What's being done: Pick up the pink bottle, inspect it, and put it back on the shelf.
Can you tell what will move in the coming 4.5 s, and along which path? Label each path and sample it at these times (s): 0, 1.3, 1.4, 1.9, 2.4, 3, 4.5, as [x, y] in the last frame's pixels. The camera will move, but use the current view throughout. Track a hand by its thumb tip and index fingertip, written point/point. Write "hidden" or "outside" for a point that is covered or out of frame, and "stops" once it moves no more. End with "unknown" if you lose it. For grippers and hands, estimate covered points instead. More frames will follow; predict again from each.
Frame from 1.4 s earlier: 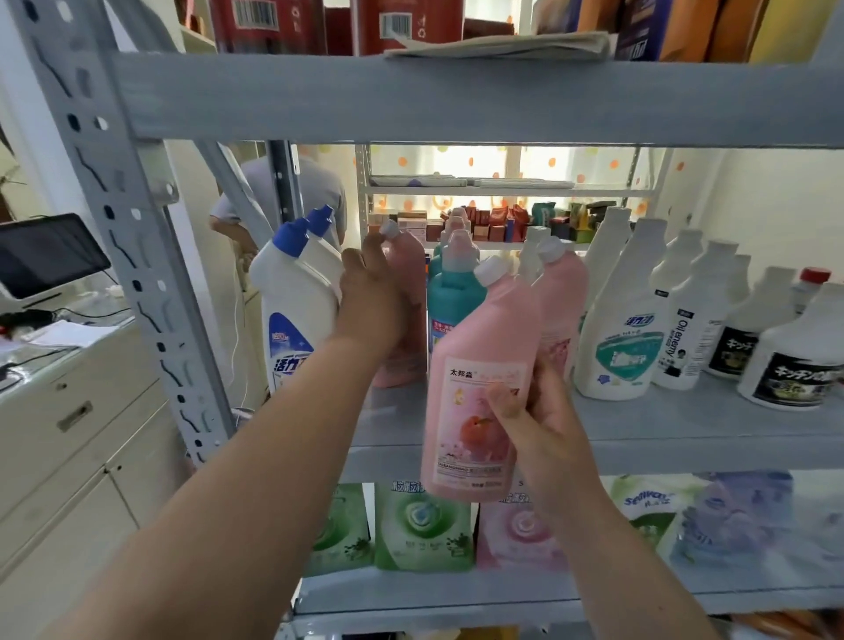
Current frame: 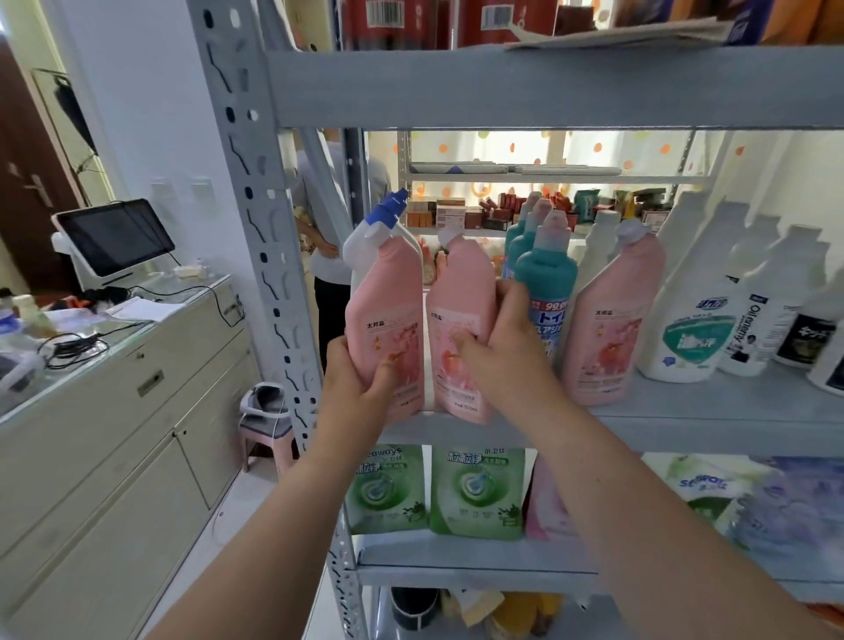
pink toilet cleaner bottle: [462, 330] [455, 295] [455, 291] [453, 285] [457, 302] stops
pink toilet cleaner bottle: [386, 330] [383, 325] [384, 326] [382, 327] [384, 326] [426, 560] outside
left hand: [385, 356]/[366, 344] [378, 353]/[365, 341] [380, 350]/[366, 339] [379, 353]/[368, 345] [375, 353]/[370, 349] [380, 572]/[399, 543] outside
right hand: [457, 329]/[482, 288] [439, 258]/[446, 223] [435, 246]/[453, 215] [435, 264]/[441, 232] [435, 400]/[438, 408] [426, 537]/[430, 507] outside

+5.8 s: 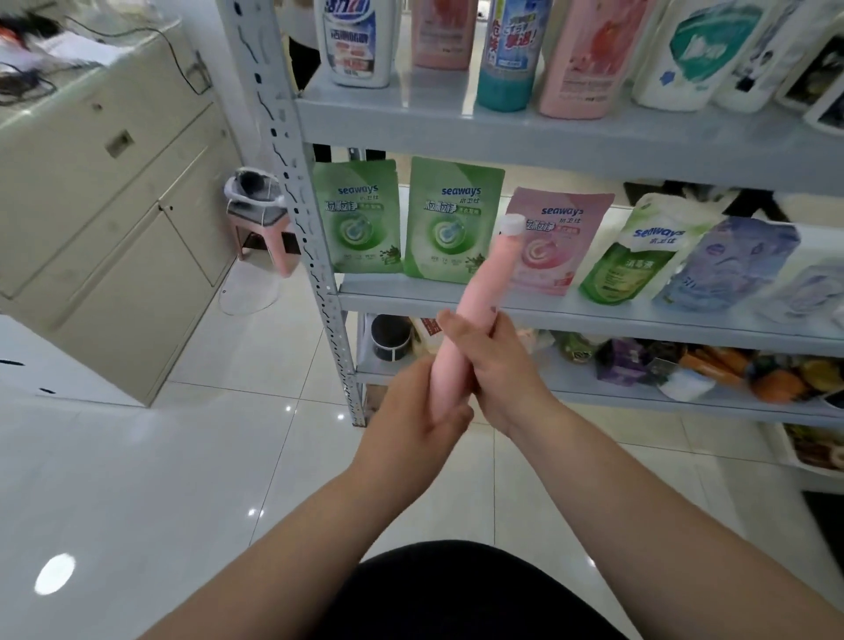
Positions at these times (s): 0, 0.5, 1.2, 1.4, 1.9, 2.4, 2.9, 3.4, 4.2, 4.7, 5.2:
pink toilet cleaner bottle: [472, 323] [358, 353] [348, 340] [363, 260] [414, 121] outside outside outside outside outside hidden
pink toilet cleaner bottle: [593, 40] [593, 40] [593, 40] [593, 40] [593, 40] outside [622, 7] [531, 6] outside outside outside
teal-blue bottle with pink cap: [514, 37] [514, 37] [514, 37] [514, 37] [514, 37] [514, 37] [514, 37] [514, 37] [514, 37] [528, 6] [513, 23]
left hand: [464, 400]/[460, 367] [380, 399]/[387, 370] [359, 401]/[394, 380] [380, 327]/[386, 302] [421, 183]/[416, 146] [432, 11]/outside [438, 66]/[409, 9] [423, 90]/[400, 39] [428, 90]/[415, 75] [433, 82]/[410, 64] [425, 73]/[405, 61]
right hand: [437, 314]/[453, 315] [400, 320]/[402, 295] [420, 177]/[411, 216] [386, 175]/[401, 153] [441, 29]/[432, 43] [561, 29]/outside [550, 51]/outside [456, 68]/outside [407, 51]/outside [487, 35]/outside [495, 53]/[531, 3]

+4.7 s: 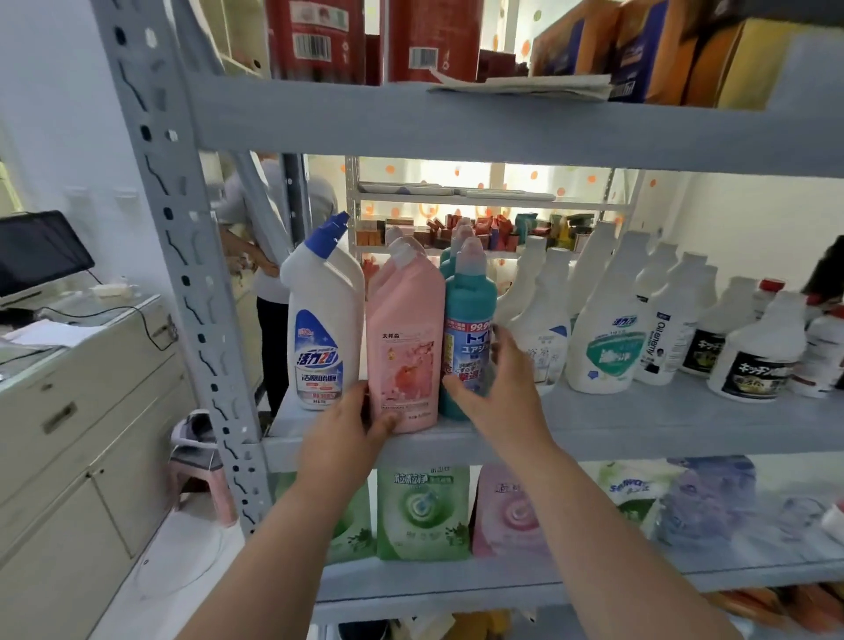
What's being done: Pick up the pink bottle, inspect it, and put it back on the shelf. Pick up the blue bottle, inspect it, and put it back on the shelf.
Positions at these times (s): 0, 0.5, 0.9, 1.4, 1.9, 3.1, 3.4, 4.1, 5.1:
teal-blue bottle with pink cap: [467, 335] [458, 339] [467, 341] [447, 514] outside outside outside outside [531, 474]
left hand: [397, 409]/[374, 391] [388, 396]/[369, 385] [404, 424]/[385, 399] [414, 546]/[459, 541] outside outside outside outside [527, 526]/[493, 462]
right hand: [442, 378]/[471, 332] [449, 383]/[470, 340] [456, 388]/[478, 345] [453, 600]/[438, 514] outside outside [642, 616]/[596, 602] outside/[535, 593] [533, 498]/[513, 460]

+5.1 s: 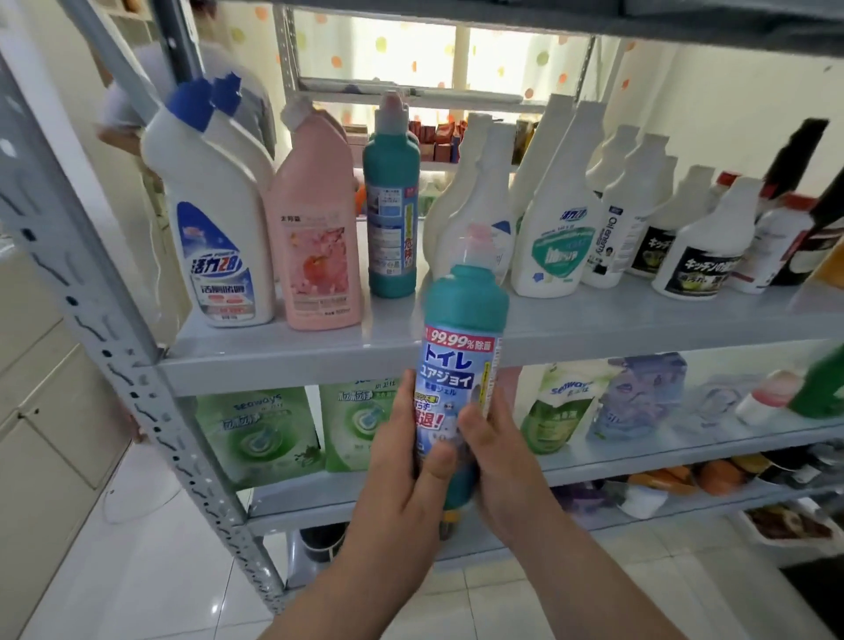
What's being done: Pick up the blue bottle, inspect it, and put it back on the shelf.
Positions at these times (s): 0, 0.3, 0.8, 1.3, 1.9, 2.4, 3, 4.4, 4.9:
teal-blue bottle with pink cap: [456, 376] [532, 255] [523, 230] [510, 229] [502, 233] stops
teal-blue bottle with pink cap: [392, 206] [392, 206] [391, 197] [394, 203] [397, 221] [425, 319] [489, 474] [577, 566] [508, 526]
left hand: [448, 428]/[417, 367] [486, 307]/[456, 245] [435, 218]/[401, 137] [427, 221]/[398, 150] [438, 279]/[378, 225] [425, 392]/[432, 331] [455, 489]/[471, 455] outside/[632, 621] [505, 631]/[500, 601]
right hand: [452, 399]/[441, 364] [517, 288]/[511, 259] [492, 272]/[543, 227] [483, 301]/[530, 236] [493, 323]/[527, 286] [478, 413]/[462, 370] [518, 495]/[490, 463] [612, 554]/[551, 553] [531, 531]/[486, 531]

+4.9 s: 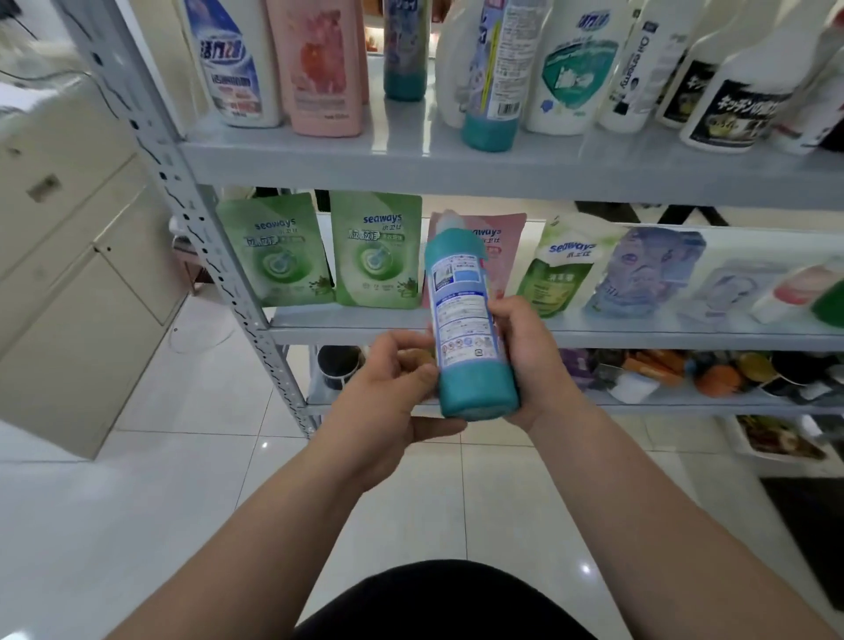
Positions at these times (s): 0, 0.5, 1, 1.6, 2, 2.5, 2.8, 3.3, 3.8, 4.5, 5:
teal-blue bottle with pink cap: [466, 321] [384, 323] [366, 317] [444, 104] outside outside [594, 7] [568, 28] [499, 31] [409, 17] [384, 24]
teal-blue bottle with pink cap: [405, 34] [405, 34] [405, 34] [405, 34] [405, 34] [400, 13] [398, 25] [398, 62] [342, 82] [288, 65] [294, 68]
left hand: [435, 364]/[437, 348] [387, 410]/[371, 343] [359, 386]/[392, 362] [385, 179]/[399, 147] [445, 15]/outside outside outside [442, 24]/outside [386, 28]/outside [305, 21]/outside [322, 114]/[278, 60]
right hand: [475, 307]/[440, 309] [362, 385]/[380, 308] [356, 327]/[354, 285] [463, 56]/[442, 86] outside outside outside outside [500, 23]/outside [383, 11]/outside [368, 115]/[420, 28]

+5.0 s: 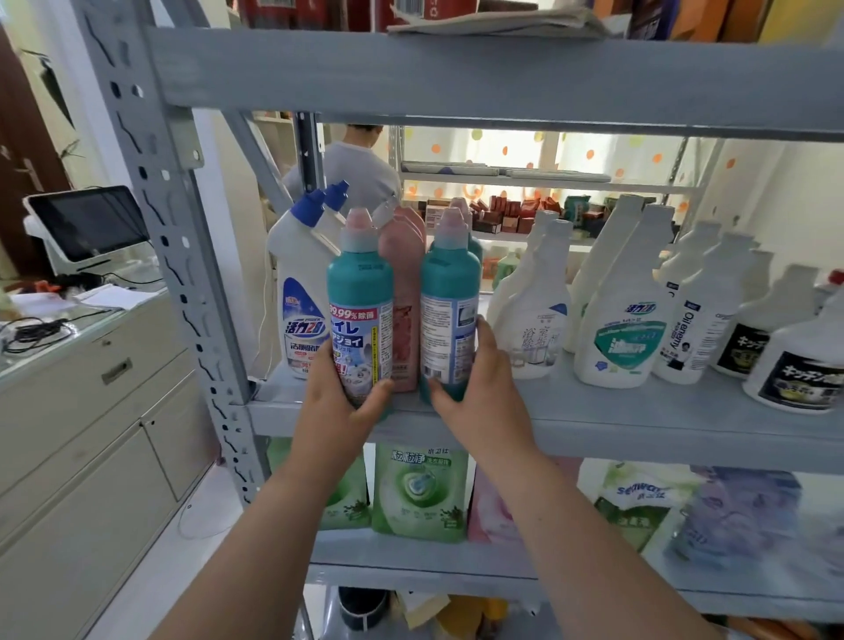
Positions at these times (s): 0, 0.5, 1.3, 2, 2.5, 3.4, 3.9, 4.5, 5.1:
teal-blue bottle with pink cap: [360, 321] [360, 320] [385, 514] [556, 598] [677, 613] [585, 594] outside [462, 578] [506, 400]
left hand: [385, 384]/[352, 343] [383, 382]/[351, 341] [355, 577]/[407, 570] outside/[609, 633] outside outside outside outside [451, 461]/[471, 426]
right hand: [429, 382]/[480, 315] [439, 358]/[485, 317] [423, 570]/[407, 528] outside/[588, 597] [777, 606]/[679, 584] outside/[609, 583] outside [442, 605]/[428, 539] [470, 468]/[498, 402]

